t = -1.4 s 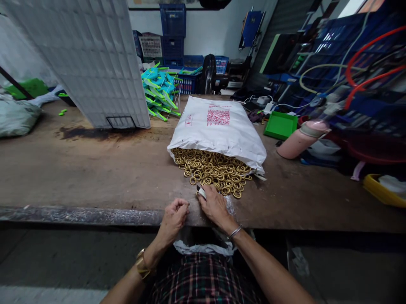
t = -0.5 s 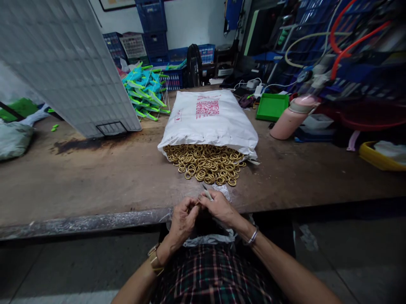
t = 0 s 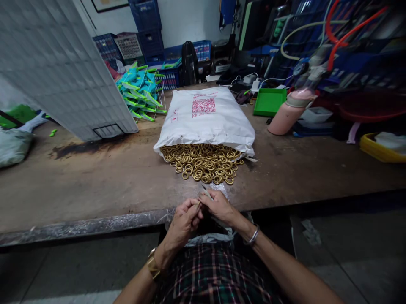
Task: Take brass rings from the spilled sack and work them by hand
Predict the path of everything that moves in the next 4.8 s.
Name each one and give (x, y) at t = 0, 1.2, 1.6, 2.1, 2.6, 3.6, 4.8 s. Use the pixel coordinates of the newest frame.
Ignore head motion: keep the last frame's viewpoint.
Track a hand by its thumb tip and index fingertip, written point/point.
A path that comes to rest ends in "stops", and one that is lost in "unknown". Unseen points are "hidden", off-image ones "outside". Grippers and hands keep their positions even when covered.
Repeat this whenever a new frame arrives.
small white-handled knife: (207, 193) (202, 202) (201, 178) (196, 178) (202, 181) (203, 184) (203, 190)
bunch of brass rings: hidden hidden (184, 217) (181, 213) (182, 208) (183, 198) hidden
brass ring: (199, 204) (196, 204) (188, 204) hidden hidden hidden hidden
brass ring: hidden hidden hidden hidden (192, 181) (193, 192) (192, 196)
left hand: (200, 202)/(200, 213) (197, 204)/(196, 212) (187, 200)/(192, 207) (181, 198)/(183, 204) (186, 187)/(186, 185) (192, 190)/(193, 193) (188, 198)/(188, 203)
right hand: (200, 196)/(204, 204) (209, 205)/(203, 202) (203, 181)/(201, 178) (202, 178)/(199, 179) (196, 182)/(197, 186) (194, 185)/(198, 191) (196, 190)/(198, 196)

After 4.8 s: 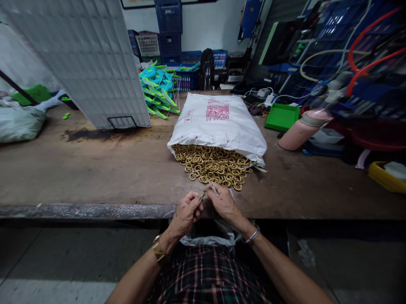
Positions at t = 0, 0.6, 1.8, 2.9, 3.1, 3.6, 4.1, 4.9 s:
small white-handled knife: (214, 191) (205, 199) (202, 182) (210, 192) (210, 193) (210, 194) (204, 200) (193, 183)
brass ring: hidden hidden hidden (199, 197) (200, 199) (201, 196) (199, 199) (190, 200)
left hand: (201, 196)/(199, 202) (200, 194)/(198, 201) (186, 193)/(188, 199) (200, 195)/(199, 200) (200, 196)/(200, 202) (200, 195)/(198, 202) (200, 196)/(197, 203) (188, 197)/(191, 206)
right hand: (207, 190)/(208, 196) (208, 204)/(203, 203) (207, 183)/(204, 183) (201, 192)/(203, 197) (201, 193)/(202, 198) (207, 195)/(205, 200) (209, 205)/(202, 202) (198, 188)/(194, 180)

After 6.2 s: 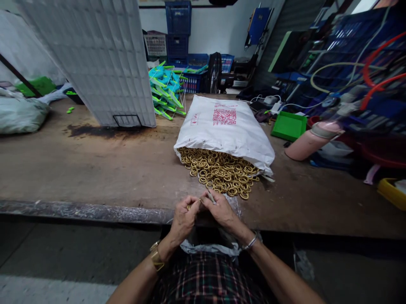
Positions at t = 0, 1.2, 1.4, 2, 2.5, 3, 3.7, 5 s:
small white-handled knife: (211, 197) (207, 206) (206, 206) (217, 194) (222, 197) (217, 199) (220, 204) (207, 188)
bunch of brass rings: (188, 208) hidden hidden (192, 218) (197, 216) (197, 210) (198, 211) (192, 217)
brass ring: hidden hidden hidden hidden (213, 199) (208, 205) (211, 205) hidden
left hand: (202, 200)/(201, 206) (203, 202)/(201, 209) (202, 202)/(200, 211) (199, 203)/(199, 204) (203, 200)/(202, 202) (211, 205)/(208, 210) (210, 205)/(207, 211) (197, 204)/(200, 202)
right hand: (201, 197)/(203, 202) (209, 211)/(203, 211) (209, 212)/(202, 210) (218, 196)/(217, 191) (217, 197)/(215, 196) (210, 198)/(213, 205) (213, 202)/(213, 209) (213, 191)/(209, 188)

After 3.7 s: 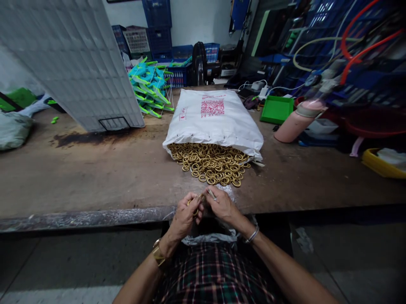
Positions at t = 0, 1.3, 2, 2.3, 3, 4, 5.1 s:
small white-handled knife: (212, 195) (200, 181) (204, 189) (205, 187) (205, 187) (198, 198) (201, 181)
bunch of brass rings: (190, 204) (184, 211) (184, 198) (184, 198) (188, 208) hidden (184, 208)
brass ring: hidden hidden (198, 190) (196, 191) (195, 195) (191, 196) hidden
left hand: (200, 197)/(199, 204) (187, 198)/(191, 195) (195, 189)/(195, 193) (194, 190)/(195, 197) (193, 193)/(195, 199) (193, 196)/(192, 204) (188, 193)/(189, 195)
right hand: (205, 194)/(206, 200) (206, 183)/(202, 181) (198, 191)/(199, 197) (197, 187)/(200, 199) (196, 188)/(199, 199) (201, 200)/(196, 199) (203, 184)/(203, 180)

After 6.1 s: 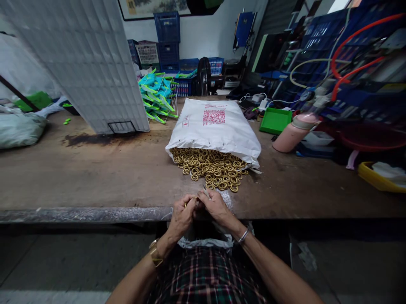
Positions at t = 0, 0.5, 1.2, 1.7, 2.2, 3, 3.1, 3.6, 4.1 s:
small white-handled knife: (207, 193) (212, 192) (209, 204) (211, 191) (211, 189) (217, 189) (216, 190) (211, 192) (208, 197)
bunch of brass rings: (193, 211) (194, 214) (195, 206) (190, 244) hidden hidden hidden hidden hidden
left hand: (199, 198)/(200, 204) (200, 197)/(200, 204) (207, 202)/(205, 211) (198, 229)/(197, 233) (199, 227)/(198, 225) (206, 191)/(206, 194) (204, 192)/(205, 196) (205, 195)/(205, 199) (203, 194)/(201, 199)
right hand: (199, 193)/(201, 202) (205, 192)/(204, 199) (212, 208)/(207, 208) (212, 192)/(210, 187) (215, 191)/(212, 186) (208, 190)/(207, 194) (207, 190)/(207, 194) (204, 190)/(208, 197) (209, 199)/(205, 201)

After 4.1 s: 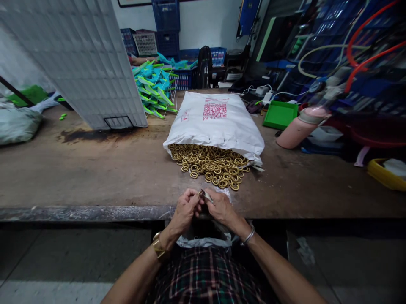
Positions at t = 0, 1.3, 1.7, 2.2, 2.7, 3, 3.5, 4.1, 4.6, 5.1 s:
small white-handled knife: (207, 196) (204, 189) (204, 193) (203, 193) (203, 194) (206, 191) (206, 193) (197, 200) (194, 178) (194, 179)
brass ring: (202, 194) (195, 196) (195, 200) (192, 197) (195, 197) (196, 197) (197, 196) (191, 198) (184, 204) hidden
left hand: (201, 194)/(199, 198) (190, 192)/(193, 199) (193, 196)/(193, 199) (193, 194)/(192, 196) (193, 195)/(193, 199) (197, 199)/(197, 203) (194, 198)/(194, 203) (193, 197)/(192, 202) (183, 200)/(185, 205) (179, 199)/(178, 199)
right hand: (208, 198)/(204, 200) (195, 193)/(196, 204) (197, 193)/(197, 196) (194, 193)/(194, 198) (199, 195)/(198, 200) (197, 191)/(199, 199) (201, 194)/(201, 199) (202, 206)/(195, 202) (196, 182)/(196, 177) (196, 180)/(195, 179)

